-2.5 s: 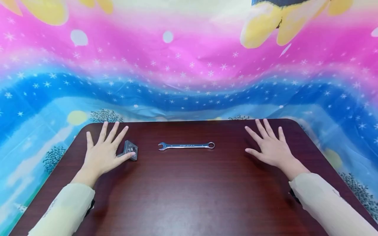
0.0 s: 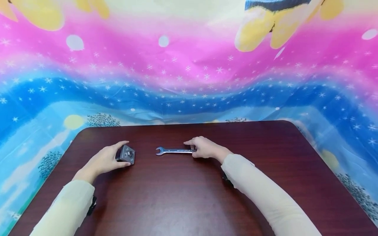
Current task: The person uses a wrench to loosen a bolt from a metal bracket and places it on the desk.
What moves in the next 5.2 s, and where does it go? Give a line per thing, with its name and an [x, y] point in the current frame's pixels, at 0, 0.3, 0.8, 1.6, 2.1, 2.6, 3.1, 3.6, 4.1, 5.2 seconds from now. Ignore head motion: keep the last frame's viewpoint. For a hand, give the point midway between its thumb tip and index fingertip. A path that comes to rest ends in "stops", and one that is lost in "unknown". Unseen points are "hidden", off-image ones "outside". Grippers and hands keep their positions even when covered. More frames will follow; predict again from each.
silver combination wrench: [183, 151] [184, 152] [184, 152] [183, 151] [186, 148] [184, 150] [187, 153] [193, 157] [196, 160] [191, 152]
square metal bracket with bolt: [126, 155] [126, 155] [129, 157] [139, 153] [150, 150] [155, 146] [160, 146] [168, 163] [175, 180] [162, 142]
left hand: [130, 153] [131, 154] [133, 157] [142, 154] [153, 151] [158, 147] [162, 148] [173, 165] [179, 183] [165, 143]
right hand: [190, 150] [190, 152] [191, 153] [192, 153] [197, 152] [197, 155] [198, 158] [202, 157] [202, 155] [202, 161]

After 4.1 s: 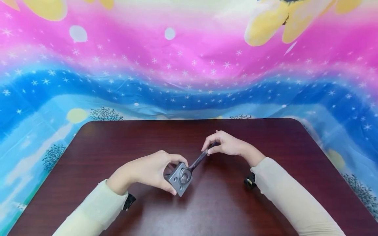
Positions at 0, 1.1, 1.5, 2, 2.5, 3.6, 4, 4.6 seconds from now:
silver combination wrench: [201, 158] [196, 150] [193, 152] [194, 151] [193, 151] [199, 155] [204, 147] [197, 146]
square metal bracket with bolt: [180, 178] [166, 139] [167, 139] [167, 144] [166, 145] [178, 172] [174, 159] [169, 140]
left hand: [183, 181] [169, 140] [169, 140] [169, 146] [168, 146] [182, 173] [179, 160] [171, 141]
right hand: [207, 152] [206, 159] [203, 160] [203, 157] [203, 155] [207, 151] [213, 146] [206, 153]

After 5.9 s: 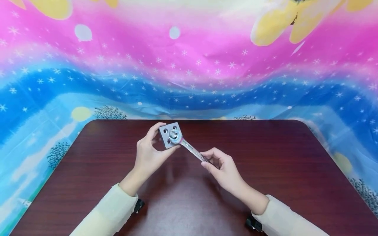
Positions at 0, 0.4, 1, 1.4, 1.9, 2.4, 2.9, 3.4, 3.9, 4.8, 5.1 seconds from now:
silver combination wrench: [194, 152] [193, 152] [200, 153] [203, 156] [210, 151] [204, 149] [197, 153] [200, 155] [205, 157] [208, 160] [213, 151]
square metal bracket with bolt: [171, 135] [168, 135] [174, 150] [182, 173] [178, 168] [173, 144] [171, 141] [175, 145] [180, 163] [185, 185] [178, 169]
left hand: [174, 136] [172, 136] [177, 152] [186, 175] [183, 170] [176, 145] [175, 140] [178, 146] [185, 166] [188, 188] [183, 170]
right hand: [202, 161] [201, 160] [207, 156] [210, 155] [217, 150] [213, 156] [206, 162] [206, 160] [212, 158] [210, 160] [217, 152]

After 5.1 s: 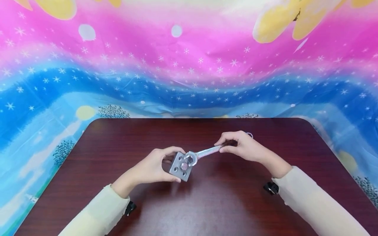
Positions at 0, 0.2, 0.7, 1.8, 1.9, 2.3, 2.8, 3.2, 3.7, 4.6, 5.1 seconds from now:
silver combination wrench: [215, 149] [213, 146] [201, 151] [197, 154] [198, 154] [204, 153] [209, 157] [211, 161] [217, 151] [200, 152] [204, 153]
square metal bracket with bolt: [181, 167] [179, 153] [173, 132] [174, 130] [175, 131] [177, 143] [182, 166] [183, 177] [178, 144] [173, 132] [177, 142]
left hand: [185, 168] [183, 155] [176, 132] [176, 129] [178, 131] [180, 145] [187, 168] [187, 179] [180, 146] [177, 132] [180, 143]
right hand: [219, 150] [219, 150] [208, 158] [200, 160] [201, 160] [209, 156] [214, 157] [216, 159] [222, 156] [205, 157] [209, 156]

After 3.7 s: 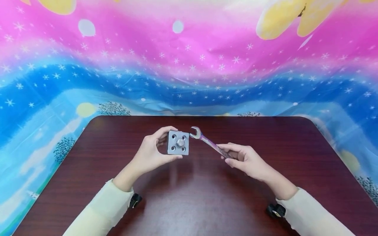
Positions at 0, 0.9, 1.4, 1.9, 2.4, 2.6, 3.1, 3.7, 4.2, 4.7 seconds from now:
silver combination wrench: [218, 149] [201, 151] [205, 152] [212, 152] [215, 159] [214, 162] [218, 153] [209, 145] [203, 149] [207, 150]
square metal bracket with bolt: [178, 143] [174, 130] [177, 140] [184, 153] [189, 175] [190, 182] [186, 167] [176, 134] [173, 132] [179, 140]
left hand: [181, 145] [178, 131] [180, 141] [187, 156] [193, 177] [194, 183] [190, 168] [180, 135] [177, 132] [182, 141]
right hand: [223, 155] [205, 156] [210, 155] [216, 152] [218, 159] [218, 162] [222, 152] [214, 150] [207, 153] [212, 152]

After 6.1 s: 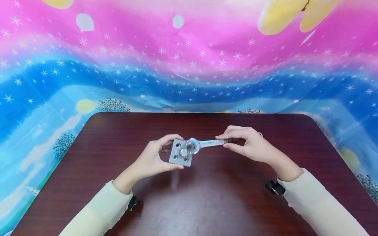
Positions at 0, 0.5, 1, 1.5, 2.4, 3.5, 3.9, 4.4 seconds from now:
silver combination wrench: [217, 142] [209, 144] [207, 149] [213, 153] [217, 150] [204, 143] [209, 146] [216, 148]
square metal bracket with bolt: [181, 152] [177, 133] [179, 133] [184, 158] [184, 159] [180, 129] [183, 137] [190, 152]
left hand: [185, 155] [182, 133] [183, 135] [189, 160] [188, 161] [184, 129] [186, 138] [194, 154]
right hand: [222, 143] [214, 148] [211, 151] [217, 154] [221, 150] [208, 146] [211, 148] [218, 150]

